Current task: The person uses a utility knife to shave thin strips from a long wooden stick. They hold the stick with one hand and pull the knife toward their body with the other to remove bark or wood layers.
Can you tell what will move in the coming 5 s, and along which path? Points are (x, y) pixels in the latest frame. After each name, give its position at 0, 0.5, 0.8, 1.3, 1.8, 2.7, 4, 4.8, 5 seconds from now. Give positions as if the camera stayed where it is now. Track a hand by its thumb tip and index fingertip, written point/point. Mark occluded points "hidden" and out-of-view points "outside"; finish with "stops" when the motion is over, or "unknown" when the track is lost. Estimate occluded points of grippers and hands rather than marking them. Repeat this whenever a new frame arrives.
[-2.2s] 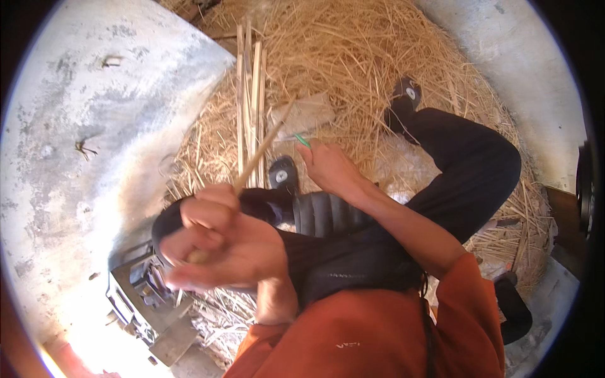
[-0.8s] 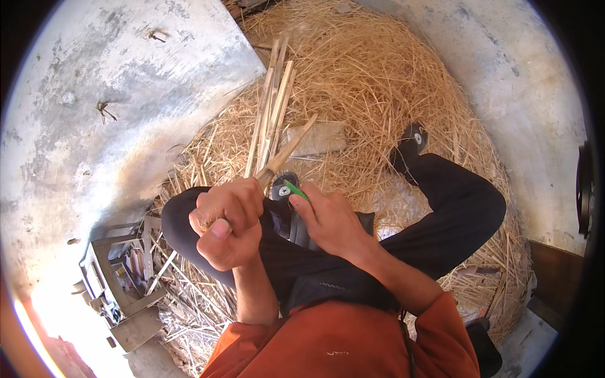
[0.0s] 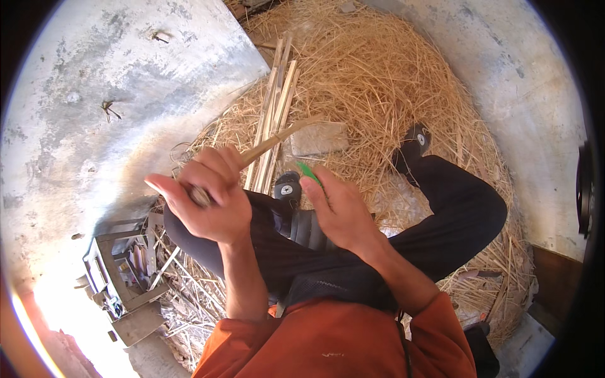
long thin wooden stick: (268, 144) (288, 147) (295, 138) (283, 148) (279, 146) (279, 148) (294, 184) (277, 187) (285, 192)
green-handled utility knife: (306, 170) (290, 158) (324, 154) (287, 168) (307, 151) (282, 160) (296, 177) (280, 214) (294, 188)
left hand: (147, 185)/(212, 204) (204, 186)/(222, 223) (228, 188)/(239, 222) (217, 202)/(226, 230) (182, 192)/(214, 224) (174, 191)/(214, 222) (123, 276)/(188, 310) (133, 282)/(194, 303) (144, 294)/(200, 307)
right hand: (306, 181)/(313, 184) (296, 172)/(306, 170) (323, 162)/(332, 168) (290, 180)/(301, 180) (309, 161)/(313, 171) (283, 172)/(295, 174) (296, 190)/(306, 194) (284, 233)/(293, 230) (295, 202)/(307, 202)

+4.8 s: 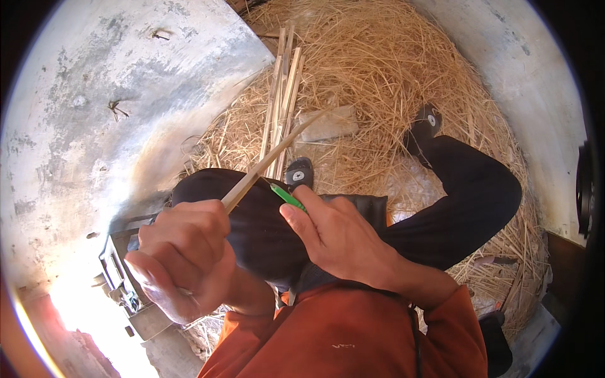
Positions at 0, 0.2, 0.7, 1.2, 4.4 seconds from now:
long thin wooden stick: (268, 160) (277, 165) (278, 166) (284, 151) (262, 135)
green-handled utility knife: (283, 194) (297, 169) (293, 166) (348, 147) (347, 116)
left hand: (124, 255)/(190, 282) (135, 267)/(197, 287) (123, 253)/(182, 281) (111, 237)/(172, 279) (128, 230)/(152, 244)
right hand: (286, 212)/(297, 211) (298, 183)/(312, 183) (299, 174)/(310, 173) (345, 150)/(350, 151) (350, 120)/(357, 123)

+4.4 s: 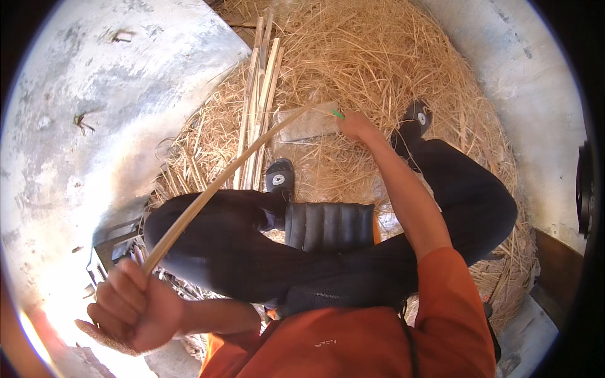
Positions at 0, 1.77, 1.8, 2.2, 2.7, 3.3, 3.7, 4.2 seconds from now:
long thin wooden stick: (238, 162) (258, 166) (257, 162) (233, 169) (246, 182) (252, 173) (252, 172) (265, 147)
green-handled utility knife: (337, 114) (345, 133) (355, 136) (290, 139) (286, 159) (294, 129) (342, 110) (315, 109)
left hand: (102, 295)/(129, 301) (189, 274)/(205, 283) (185, 271)/(202, 280) (152, 254)/(183, 275) (191, 274)/(211, 280) (179, 266)/(202, 281) (178, 269)/(199, 279) (177, 271)/(198, 279)
right hand: (341, 119)/(348, 122) (341, 144)/(345, 147) (351, 147)/(354, 150) (298, 153)/(305, 152) (286, 177)/(299, 177) (301, 138)/(311, 140) (338, 124)/(341, 124) (319, 115)/(325, 116)

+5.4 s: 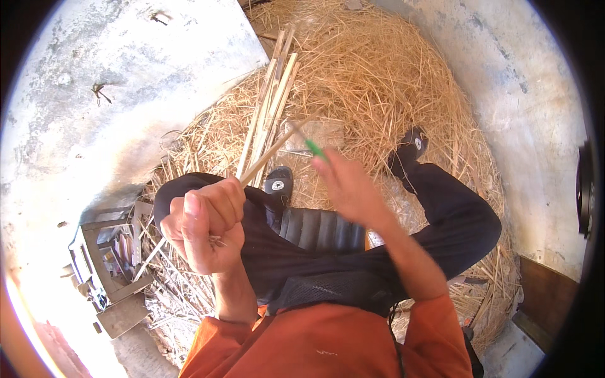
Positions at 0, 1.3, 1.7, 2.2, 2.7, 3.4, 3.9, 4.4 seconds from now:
long thin wooden stick: (268, 155) (304, 148) (292, 146) (289, 145) (300, 145) (302, 148) (302, 157) (285, 155)
green-handled utility knife: (313, 147) (325, 146) (300, 149) (286, 172) (302, 145) (342, 150) (308, 142) (333, 132)
left hand: (189, 197)/(213, 236) (191, 191)/(232, 229) (210, 204)/(229, 240) (200, 201)/(223, 238) (210, 201)/(227, 237) (199, 200)/(217, 240) (215, 214)/(232, 252) (190, 232)/(212, 262)
right hand: (319, 159)/(323, 161) (323, 151)/(329, 152) (303, 156)/(310, 161) (291, 181)/(302, 183) (306, 152)/(315, 157) (340, 154)/(346, 157) (312, 152)/(318, 153) (329, 142)/(333, 147)

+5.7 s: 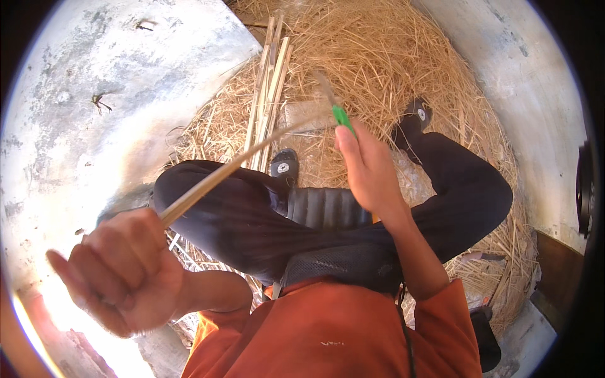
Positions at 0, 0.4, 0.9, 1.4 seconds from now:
long thin wooden stick: (238, 161) (248, 175) (249, 190) (278, 180)
green-handled utility knife: (340, 115) (269, 201) (271, 186) (313, 144)
left hand: (61, 267)/(121, 295) (83, 297)/(147, 313) (99, 307)/(160, 319) (106, 329)/(166, 321)
right hand: (334, 134)/(338, 145) (273, 218)/(287, 216) (279, 197)/(295, 194) (313, 158)/(322, 156)

